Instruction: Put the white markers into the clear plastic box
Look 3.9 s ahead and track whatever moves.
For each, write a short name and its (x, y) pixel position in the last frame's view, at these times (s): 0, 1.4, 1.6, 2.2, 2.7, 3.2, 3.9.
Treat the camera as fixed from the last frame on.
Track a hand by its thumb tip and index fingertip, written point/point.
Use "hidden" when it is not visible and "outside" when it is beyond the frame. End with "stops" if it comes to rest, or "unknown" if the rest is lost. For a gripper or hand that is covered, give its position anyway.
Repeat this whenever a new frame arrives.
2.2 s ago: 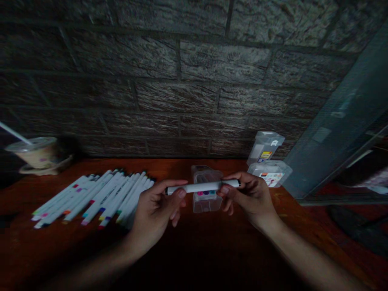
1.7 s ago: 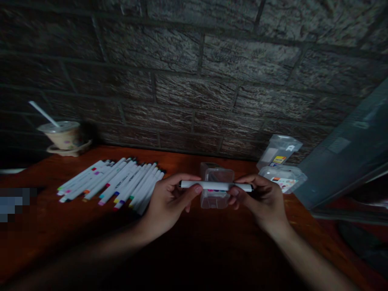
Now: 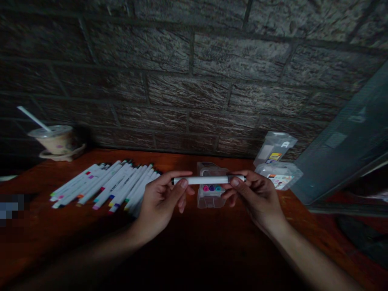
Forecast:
left hand: (187, 179)/(191, 173) (179, 173)/(188, 169) (178, 172)/(188, 168) (180, 180)/(192, 175) (194, 187)/(193, 181) (191, 184)/(193, 181) (181, 174)/(189, 171)
right hand: (230, 179)/(228, 178) (237, 175)/(226, 176) (238, 173)/(225, 174) (241, 171)/(230, 176) (225, 188)/(229, 184) (227, 183)/(227, 179) (238, 174)/(228, 175)

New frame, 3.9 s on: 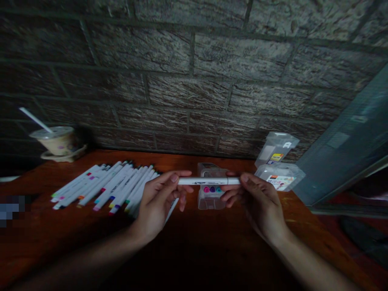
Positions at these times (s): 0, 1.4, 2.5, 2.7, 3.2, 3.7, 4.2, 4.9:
white marker with black ends: (209, 181) (210, 186) (210, 185) (210, 183) (208, 181) (206, 180) (202, 178) (226, 178)
left hand: (181, 176)/(190, 173) (198, 189)/(193, 183) (191, 182)/(193, 179) (188, 181)/(192, 178) (181, 176)/(189, 174) (178, 175)/(187, 170) (173, 167)/(182, 165) (235, 182)/(236, 168)
right hand: (240, 176)/(229, 177) (224, 189)/(226, 182) (229, 183)/(228, 184) (233, 181)/(230, 181) (240, 178)/(231, 182) (242, 176)/(230, 178) (240, 178)/(224, 180) (227, 190)/(225, 183)

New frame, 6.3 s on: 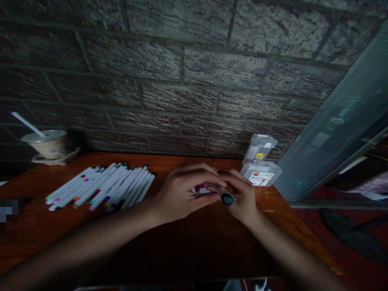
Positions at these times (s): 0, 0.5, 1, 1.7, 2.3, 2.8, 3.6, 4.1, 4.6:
white marker with black ends: (224, 195) (222, 196) (207, 172) (179, 157) (185, 161) (180, 173) (181, 174) (181, 174) (188, 171)
left hand: (222, 197)/(225, 188) (221, 197)/(225, 188) (197, 174)/(200, 167) (183, 153)/(181, 153) (184, 152)/(182, 155) (184, 159)/(183, 157) (185, 160)/(185, 161) (186, 160)/(188, 159) (189, 161)/(187, 157)
right hand: (213, 187)/(211, 181) (212, 187)/(210, 182) (219, 181)/(220, 173) (172, 158)/(167, 145) (178, 161)/(166, 148) (173, 174)/(160, 164) (177, 180)/(167, 170) (180, 191)/(178, 166) (186, 190)/(181, 172)

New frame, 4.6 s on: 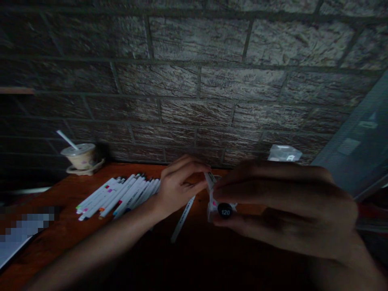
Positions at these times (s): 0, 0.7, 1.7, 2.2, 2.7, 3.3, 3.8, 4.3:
white marker with black ends: (216, 193) (224, 180) (287, 195) (245, 203) (235, 204) (230, 198) stops
left hand: (213, 180)/(210, 175) (211, 175)/(202, 173) (220, 189)/(221, 179) (215, 186)/(223, 182) (215, 188)/(222, 185) (213, 185)/(221, 186) (213, 184)/(221, 186) (207, 174)/(212, 171)
right hand: (220, 219)/(216, 201) (270, 193)/(252, 193) (334, 208)/(336, 201) (271, 215)/(260, 213) (243, 213)/(239, 212) (235, 206)/(233, 206) (237, 210)/(231, 202) (249, 197)/(250, 204)

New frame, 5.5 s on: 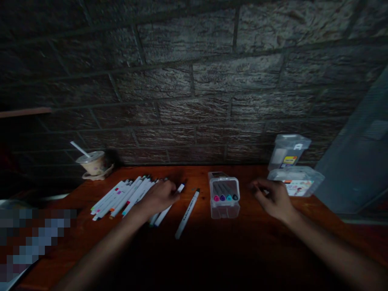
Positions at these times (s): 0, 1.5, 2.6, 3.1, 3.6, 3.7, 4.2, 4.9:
white marker with blue ends: (170, 205) (219, 205) (220, 204) (220, 204) (223, 202) (222, 202) (223, 203) (220, 208)
left hand: (178, 194)/(173, 198) (197, 203)/(204, 200) (202, 203)/(206, 202) (199, 199)/(206, 200) (204, 202)/(208, 198) (203, 202)/(207, 198) (207, 207)/(209, 199) (203, 203)/(206, 208)
right hand: (251, 185)/(251, 193) (238, 210)/(236, 203) (237, 210)/(237, 202) (241, 203)/(237, 200) (236, 208)/(236, 199) (235, 209)/(235, 199) (237, 209)/(237, 200) (236, 209)/(236, 207)

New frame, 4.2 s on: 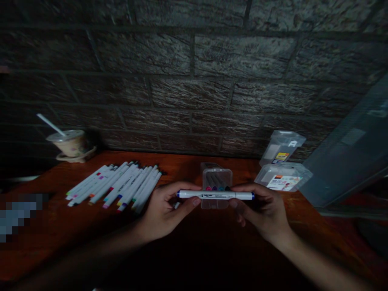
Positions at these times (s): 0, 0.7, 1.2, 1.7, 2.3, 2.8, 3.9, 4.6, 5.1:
left hand: (198, 198)/(201, 190) (195, 193)/(196, 199) (196, 196)/(198, 195) (201, 204)/(205, 194) (196, 196)/(200, 195) (198, 194)/(203, 189) (200, 194)/(204, 190) (190, 185)/(198, 182) (185, 184)/(196, 182)
right hand: (229, 201)/(230, 192) (229, 201)/(228, 199) (230, 200)/(229, 196) (230, 202)/(232, 195) (231, 200)/(229, 196) (230, 199)/(230, 193) (230, 199)/(230, 193) (239, 191)/(229, 187) (244, 189)/(231, 180)

